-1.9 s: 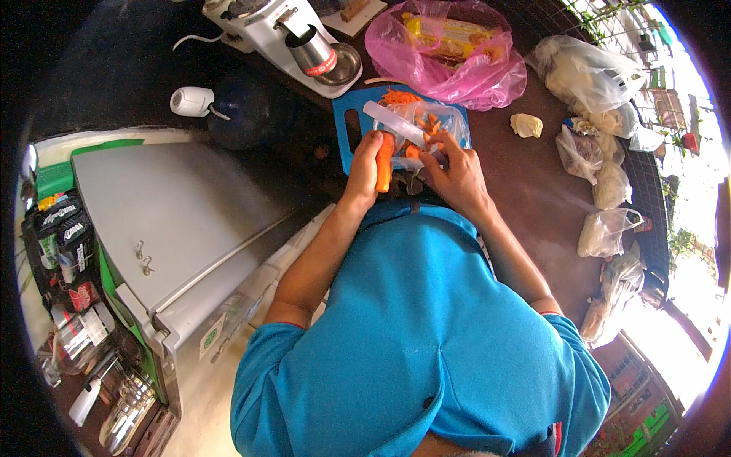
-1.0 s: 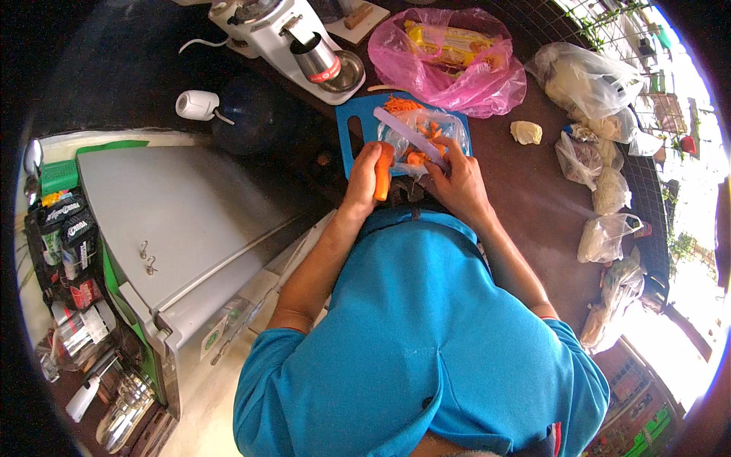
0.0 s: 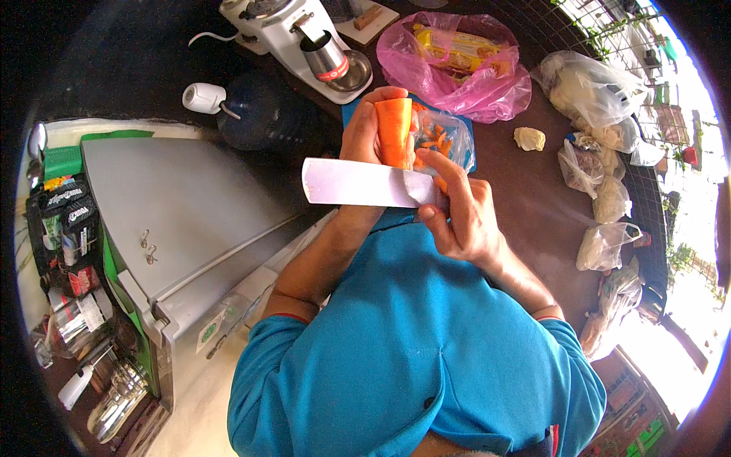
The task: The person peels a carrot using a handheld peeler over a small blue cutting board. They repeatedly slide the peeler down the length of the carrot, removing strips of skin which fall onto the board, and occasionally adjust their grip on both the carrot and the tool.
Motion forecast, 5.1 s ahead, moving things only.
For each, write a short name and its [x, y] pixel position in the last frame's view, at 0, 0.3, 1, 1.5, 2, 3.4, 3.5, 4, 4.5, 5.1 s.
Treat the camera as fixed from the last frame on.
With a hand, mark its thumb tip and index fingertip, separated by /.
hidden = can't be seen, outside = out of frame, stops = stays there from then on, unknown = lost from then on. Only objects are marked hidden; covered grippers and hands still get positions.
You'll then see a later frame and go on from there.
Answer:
carrot: [395, 139] [396, 138] [396, 138] [399, 145] [395, 142] [408, 178] [404, 175] [391, 175] [394, 178] [399, 186]
lavender broad-bladed knife: [377, 186] [376, 183] [371, 162] [371, 171] [366, 163] [382, 126] [392, 119] [420, 133] [406, 150] [389, 162]
left hand: [370, 103]/[402, 92] [374, 106]/[404, 94] [377, 115]/[402, 102] [368, 112]/[406, 103] [369, 117]/[399, 107] [393, 134]/[411, 126] [394, 132]/[415, 127] [383, 144]/[405, 142] [387, 145]/[407, 145] [388, 135]/[413, 131]
right hand: [417, 210]/[424, 151] [417, 207]/[422, 147] [413, 192]/[411, 147] [411, 198]/[426, 121] [409, 193]/[418, 125] [424, 164]/[428, 119] [429, 161]/[433, 118] [443, 159]/[447, 148] [437, 174]/[439, 141] [421, 189]/[429, 134]

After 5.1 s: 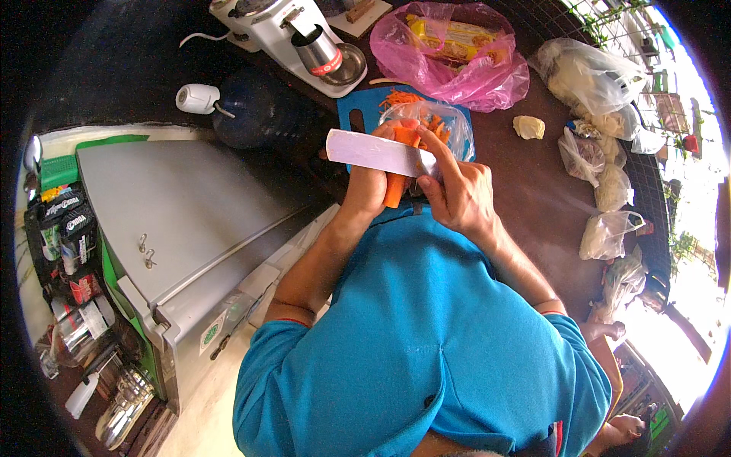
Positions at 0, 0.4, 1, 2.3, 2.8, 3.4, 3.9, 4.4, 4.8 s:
carrot: [397, 178] [400, 180] [398, 181] [385, 164] [391, 181] [394, 182] [396, 168] [380, 163] [381, 164]
lavender broad-bladed knife: [386, 154] [383, 148] [377, 143] [427, 122] [385, 155] [380, 151] [417, 108] [421, 131] [421, 134]
left hand: [384, 127]/[410, 122] [384, 129]/[411, 122] [388, 134]/[408, 121] [380, 134]/[396, 128] [387, 141]/[405, 122] [392, 145]/[403, 124] [384, 135]/[410, 132] [367, 136]/[389, 138] [368, 136]/[391, 139]
right hand: [420, 181]/[426, 125] [418, 177]/[425, 122] [411, 171]/[425, 128] [451, 157]/[452, 129] [425, 180]/[422, 135] [420, 179]/[418, 137] [446, 147]/[445, 116] [444, 156]/[447, 134] [443, 161]/[444, 138]

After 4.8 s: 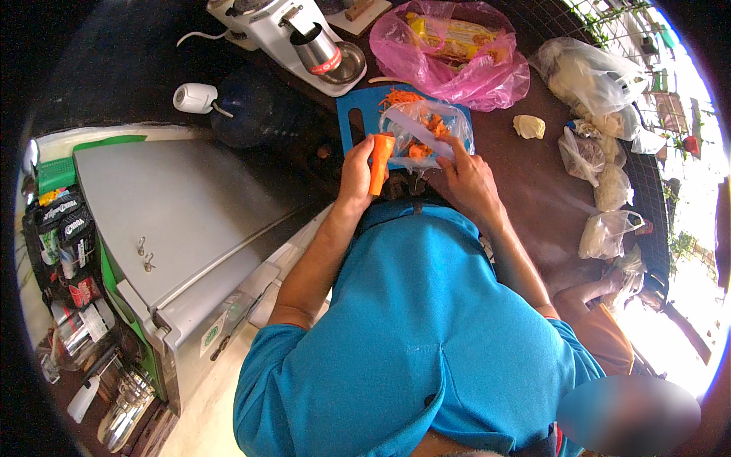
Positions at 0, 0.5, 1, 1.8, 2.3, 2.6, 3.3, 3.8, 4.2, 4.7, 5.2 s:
carrot: [380, 163] [381, 163] [384, 155] [393, 129] [394, 128] [392, 130] [382, 132] [376, 129] [382, 132] [380, 131] [386, 133]
lavender broad-bladed knife: [421, 134] [421, 137] [411, 138] [390, 216] [382, 201] [382, 210] [375, 215] [366, 211] [368, 215] [361, 208] [358, 203]
left hand: [367, 136]/[391, 138] [368, 137]/[391, 139] [363, 121]/[390, 123] [353, 87]/[399, 88] [353, 82]/[401, 85] [349, 80]/[400, 86] [337, 82]/[388, 80] [322, 86]/[379, 76] [330, 87]/[389, 84] [327, 86]/[390, 81] [332, 90]/[393, 87]
right hand: [443, 161]/[445, 137] [443, 161]/[447, 132] [444, 165]/[438, 137] [428, 233]/[419, 174] [424, 220]/[418, 167] [426, 225]/[423, 165] [422, 227]/[415, 171] [414, 228]/[410, 172] [414, 229]/[411, 162] [409, 228]/[409, 162] [409, 222]/[412, 162]

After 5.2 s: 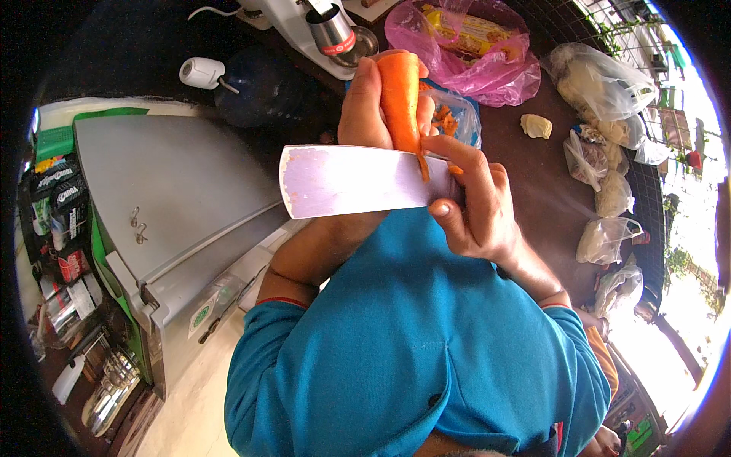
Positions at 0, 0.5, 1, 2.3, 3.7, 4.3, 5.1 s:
carrot: [402, 112] [406, 114] [410, 115] [415, 131] [411, 121] [416, 123] [406, 120]
lavender broad-bladed knife: [369, 179] [364, 176] [367, 165] [366, 191] [365, 152] [373, 167] [373, 156]
left hand: [351, 63]/[412, 68] [370, 69]/[418, 78] [367, 67]/[422, 76] [378, 67]/[426, 79] [370, 72]/[422, 89] [372, 73]/[420, 94] [361, 77]/[416, 91]
right hand: [421, 203]/[427, 141] [416, 204]/[425, 142] [419, 191]/[430, 143] [427, 210]/[435, 147] [420, 175]/[430, 125] [435, 185]/[435, 131] [430, 179]/[431, 129]

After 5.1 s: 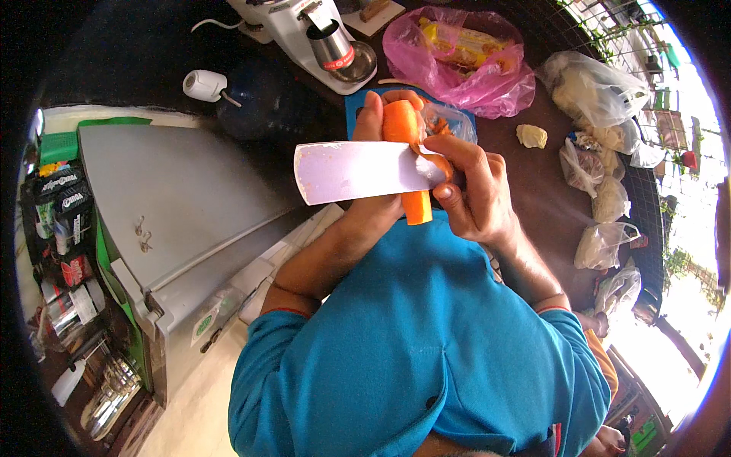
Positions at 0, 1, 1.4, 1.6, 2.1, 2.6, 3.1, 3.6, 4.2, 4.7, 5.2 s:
carrot: [404, 135] [417, 188] [410, 134] [405, 143] [415, 174] [413, 177] [430, 122] [429, 124] [422, 185] stops
lavender broad-bladed knife: [372, 170] [380, 148] [401, 170] [447, 135] [422, 148] [403, 146] [399, 150] [400, 153] [403, 151] [403, 148] [397, 139]
left hand: [361, 94]/[413, 107] [361, 105]/[415, 109] [355, 89]/[413, 93] [365, 84]/[414, 94] [401, 110]/[427, 100] [404, 112]/[428, 96] [400, 117]/[422, 89] [406, 127]/[419, 101] [408, 130]/[419, 105] [414, 133]/[411, 96] [423, 141]/[419, 99]
right hand: [427, 191]/[428, 143] [430, 178]/[447, 124] [446, 188]/[462, 137] [474, 168]/[481, 131] [457, 178]/[465, 126] [442, 182]/[455, 114] [443, 181]/[463, 111] [448, 182]/[459, 113] [451, 184]/[457, 115] [446, 183]/[456, 116] [438, 176]/[454, 116]

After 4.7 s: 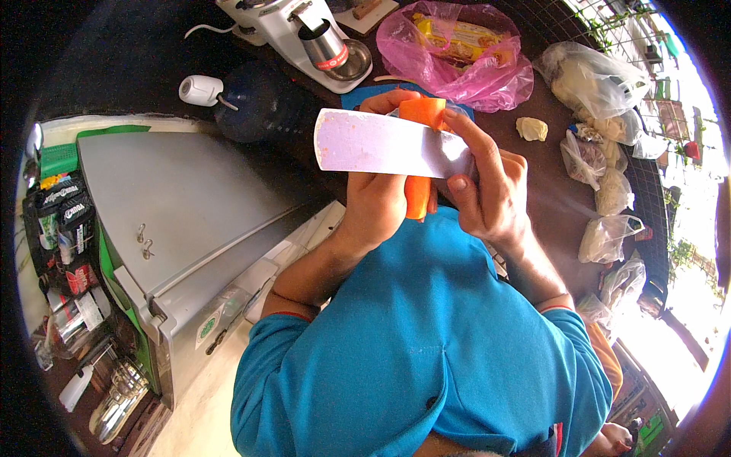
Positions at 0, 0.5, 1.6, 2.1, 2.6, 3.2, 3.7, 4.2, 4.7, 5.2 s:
carrot: [418, 183] [418, 183] [417, 182] [415, 177] [406, 158] [403, 156] [383, 122] [365, 135] [352, 137] [352, 139]
lavender broad-bladed knife: [395, 147] [389, 139] [381, 126] [383, 116] [405, 101] [429, 122] [459, 26] hidden outside hidden
left hand: [405, 132]/[401, 94] [415, 140]/[409, 97] [422, 142]/[425, 113] [415, 138]/[424, 123] [407, 138]/[408, 123] [409, 148]/[398, 128] [401, 126]/[385, 98] [382, 139]/[373, 117] [371, 140]/[360, 121] [370, 143]/[360, 123]
right hand: [441, 182]/[448, 112] [433, 175]/[447, 112] [424, 164]/[441, 101] [423, 151]/[437, 111] [435, 137]/[439, 112] [435, 151]/[448, 122] [439, 62]/[452, 38] outside outside outside

